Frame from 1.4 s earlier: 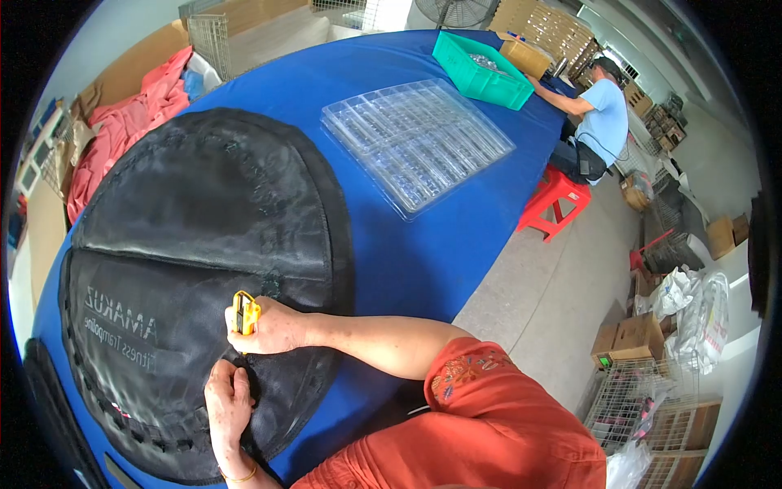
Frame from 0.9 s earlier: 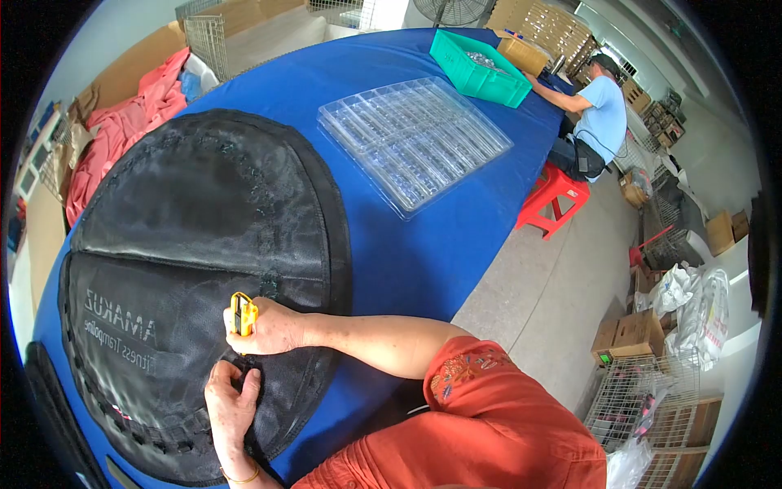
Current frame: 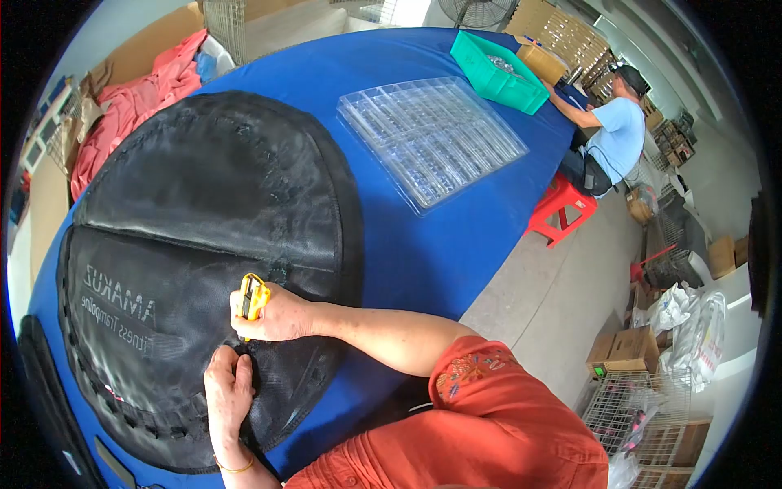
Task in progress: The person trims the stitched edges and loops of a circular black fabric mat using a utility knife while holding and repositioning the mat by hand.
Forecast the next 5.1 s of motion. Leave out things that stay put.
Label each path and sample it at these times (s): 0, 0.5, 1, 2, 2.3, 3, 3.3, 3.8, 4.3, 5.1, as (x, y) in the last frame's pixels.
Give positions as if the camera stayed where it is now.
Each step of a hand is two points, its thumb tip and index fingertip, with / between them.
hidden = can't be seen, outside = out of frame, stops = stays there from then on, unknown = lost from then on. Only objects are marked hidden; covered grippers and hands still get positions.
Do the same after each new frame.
left hand: (244, 359)/(240, 373) (244, 351)/(240, 367) (235, 344)/(233, 360) stops

